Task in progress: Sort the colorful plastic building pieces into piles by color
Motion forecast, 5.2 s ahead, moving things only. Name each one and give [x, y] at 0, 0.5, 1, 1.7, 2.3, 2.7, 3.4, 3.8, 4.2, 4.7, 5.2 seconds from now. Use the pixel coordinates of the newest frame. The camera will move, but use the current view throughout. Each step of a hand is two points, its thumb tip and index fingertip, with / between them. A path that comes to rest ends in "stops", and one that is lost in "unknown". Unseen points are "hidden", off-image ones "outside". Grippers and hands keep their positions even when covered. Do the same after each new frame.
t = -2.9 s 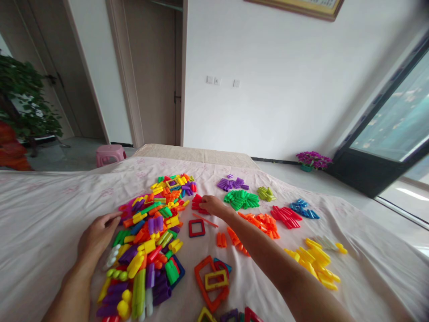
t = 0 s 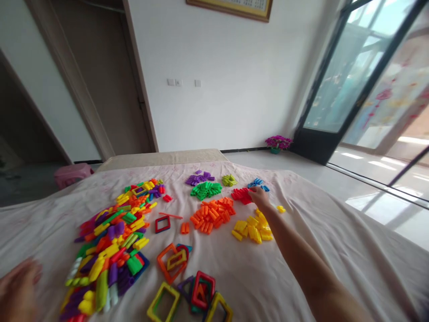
heap of mixed-color pieces: [115, 240] [115, 240] [120, 230] [127, 215] [125, 217] stops
orange frame with yellow rectangle: [173, 262] [173, 262] [173, 262] [173, 262] [173, 262] [173, 262] [181, 264] [156, 275] [127, 267] stops
yellow square frame: [219, 310] [219, 310] [219, 310] [219, 310] [219, 310] [219, 310] [219, 310] [219, 310] [217, 303] [157, 281] [163, 275]
red square frame with attached tiles: [202, 291] [202, 291] [202, 291] [202, 291] [202, 291] [202, 291] [202, 291] [202, 291] [180, 268] [157, 246] [156, 246]
right hand: [248, 193]/[247, 194] [242, 190]/[239, 185] [191, 231]/[182, 236] [196, 233]/[185, 239] [196, 234]/[185, 239] [197, 234]/[186, 239] [198, 231]/[188, 236] [198, 233]/[187, 238] [198, 230]/[189, 234] [198, 231]/[188, 236] [158, 230]/[152, 229]

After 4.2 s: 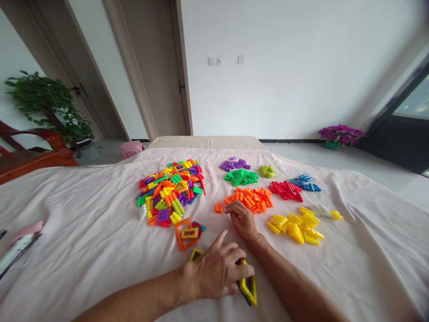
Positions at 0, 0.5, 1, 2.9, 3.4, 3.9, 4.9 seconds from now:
yellow square frame: [247, 282] [195, 244] [200, 242] stops
red square frame with attached tiles: [215, 240] [196, 217] stops
lime green tube piece: [178, 207] [178, 207] [178, 207] [220, 175] hidden hidden hidden
orange tube piece: hidden hidden hidden [180, 193] [185, 193] [188, 191] [255, 189]
left hand: [241, 297]/[252, 275] [187, 236]/[201, 237] unknown
right hand: [233, 213]/[225, 214] [233, 214]/[224, 216] [198, 204]/[192, 202] [218, 174]/[218, 178] unknown

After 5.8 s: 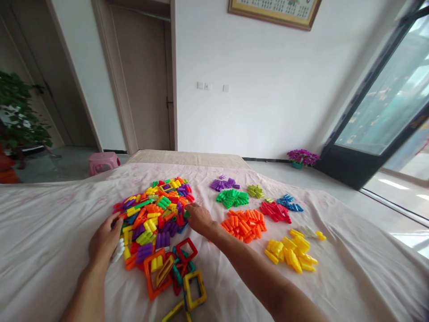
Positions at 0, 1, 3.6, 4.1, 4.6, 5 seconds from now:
red tube piece: hidden [190, 210] [258, 208] [281, 215] [285, 224] [288, 232]
right hand: [190, 218]/[184, 210] [191, 217]/[188, 212] [258, 207]/[253, 202] [281, 209]/[280, 205] [277, 204]/[279, 197] [220, 214]/[215, 208]

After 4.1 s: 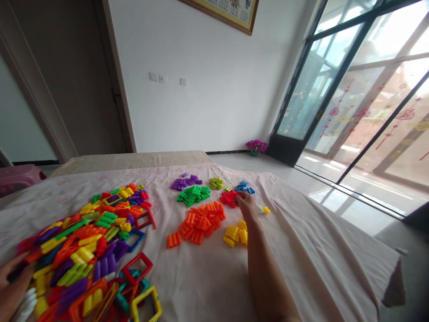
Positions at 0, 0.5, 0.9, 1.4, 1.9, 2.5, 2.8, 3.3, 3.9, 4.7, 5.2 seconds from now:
red tube piece: [236, 200] [240, 208] [243, 214] stops
purple tube piece: hidden hidden [116, 246] [114, 245] [137, 220] [128, 218] [139, 208] [184, 173] hidden hidden hidden
right hand: [235, 196]/[235, 191] [231, 192]/[234, 185] [175, 215]/[170, 211] [118, 255]/[116, 239] [140, 216]/[143, 215] [126, 228]/[128, 216] [137, 216]/[139, 205] [184, 176]/[186, 170] [159, 187]/[157, 182] [150, 196]/[151, 193] [147, 196]/[149, 197]

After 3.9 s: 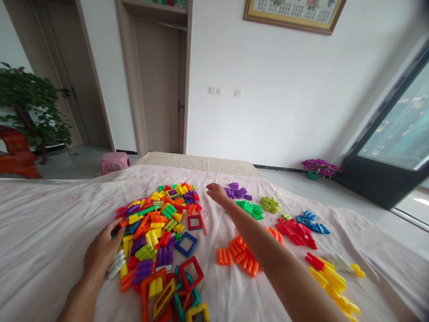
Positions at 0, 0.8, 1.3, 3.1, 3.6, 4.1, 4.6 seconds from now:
purple tube piece: hidden hidden hidden [179, 223] [193, 228] [230, 194] hidden
left hand: [123, 226]/[121, 220] [124, 225]/[122, 220] [124, 225]/[122, 220] [177, 220]/[176, 216] [190, 228]/[190, 219] [125, 211]/[123, 204] [121, 218]/[122, 217]
right hand: [210, 193]/[208, 187] [201, 200]/[201, 197] [200, 200]/[201, 201] [293, 221]/[288, 220] [204, 229]/[200, 225] [230, 198]/[229, 200] [225, 197]/[221, 194]

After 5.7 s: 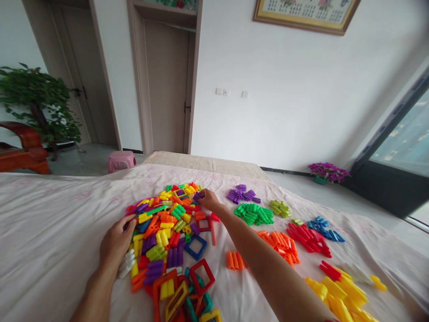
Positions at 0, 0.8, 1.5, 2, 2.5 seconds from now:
small purple tube piece: hidden hidden [181, 195] [209, 188] hidden
right hand: [198, 200]/[199, 194] [211, 190]/[208, 186] [183, 198]/[180, 196] [208, 191]/[208, 190] [235, 189]/[232, 183]

